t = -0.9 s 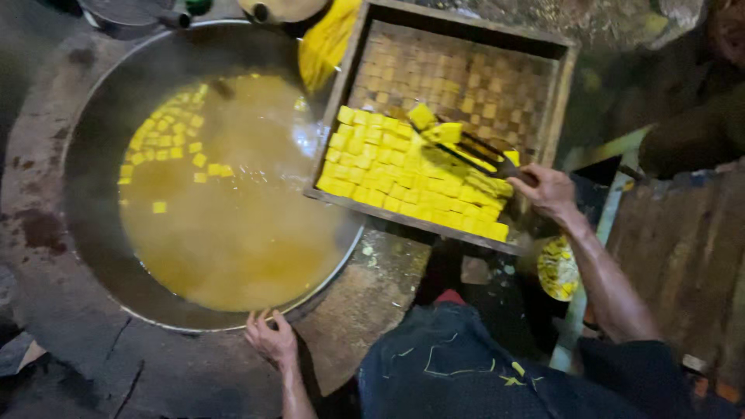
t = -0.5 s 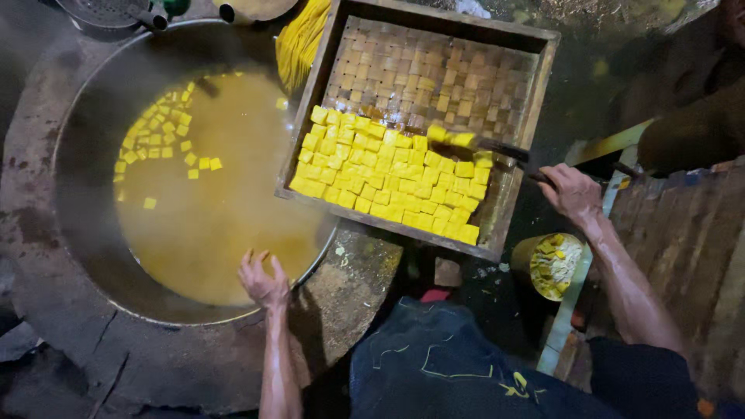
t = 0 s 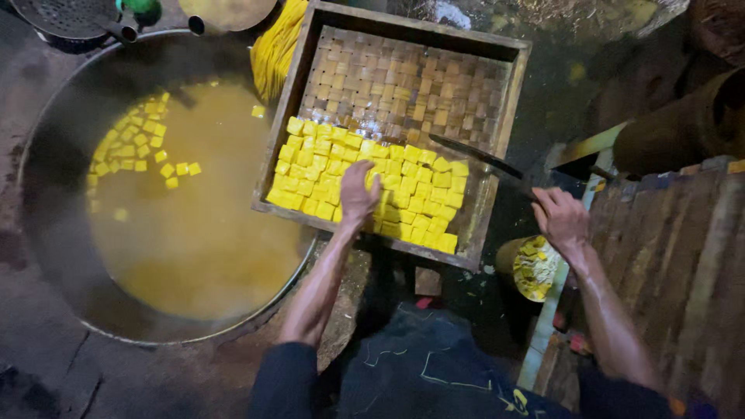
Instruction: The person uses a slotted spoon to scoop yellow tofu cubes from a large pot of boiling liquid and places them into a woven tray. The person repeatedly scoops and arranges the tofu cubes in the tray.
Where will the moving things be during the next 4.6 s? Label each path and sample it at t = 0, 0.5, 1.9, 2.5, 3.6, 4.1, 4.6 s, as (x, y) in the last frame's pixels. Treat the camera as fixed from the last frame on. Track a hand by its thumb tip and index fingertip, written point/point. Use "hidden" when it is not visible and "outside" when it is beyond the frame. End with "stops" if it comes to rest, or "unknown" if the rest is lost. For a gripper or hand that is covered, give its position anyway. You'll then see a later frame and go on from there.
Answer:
long dark slotted spoon: (483, 158) (554, 214) (304, 194) (208, 192) (204, 155) (231, 150) (202, 119)
row of yellow tofu cubes: hidden hidden (166, 166) (166, 166) (191, 138) (225, 139) (191, 96)
left hand: (378, 175)/(372, 162) (447, 163)/(451, 146) (222, 312)/(195, 311) (234, 301)/(209, 302) (254, 299)/(227, 299) (253, 299)/(228, 298) (239, 295)/(215, 294)
right hand: (534, 206)/(535, 192) (571, 277)/(581, 265) (324, 214)/(324, 207) (221, 205)/(237, 208) (200, 156)/(218, 165) (230, 160)/(245, 167) (202, 126)/(214, 134)

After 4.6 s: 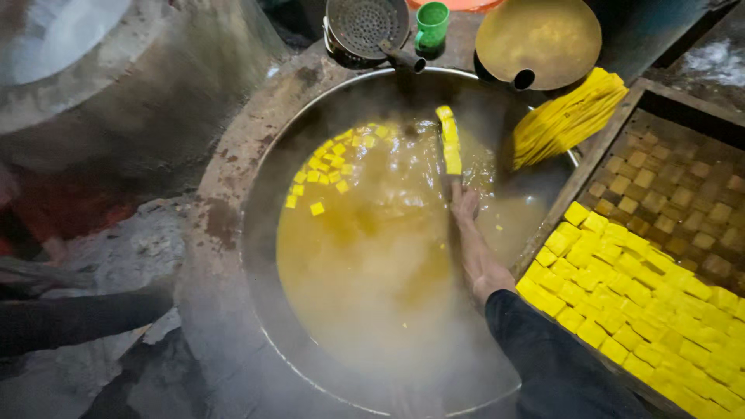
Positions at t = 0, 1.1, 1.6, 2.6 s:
long dark slotted spoon: (449, 165) (673, 240) (704, 237) (379, 266)
row of yellow tofu cubes: (449, 140) (663, 218) (657, 232) hidden
left hand: (426, 380)/(399, 364) (476, 391)/(460, 373) (548, 369)/(536, 350) (458, 382)/(422, 369)
right hand: (448, 173)/(450, 182) (716, 268)/(725, 262) outside (397, 276)/(412, 283)

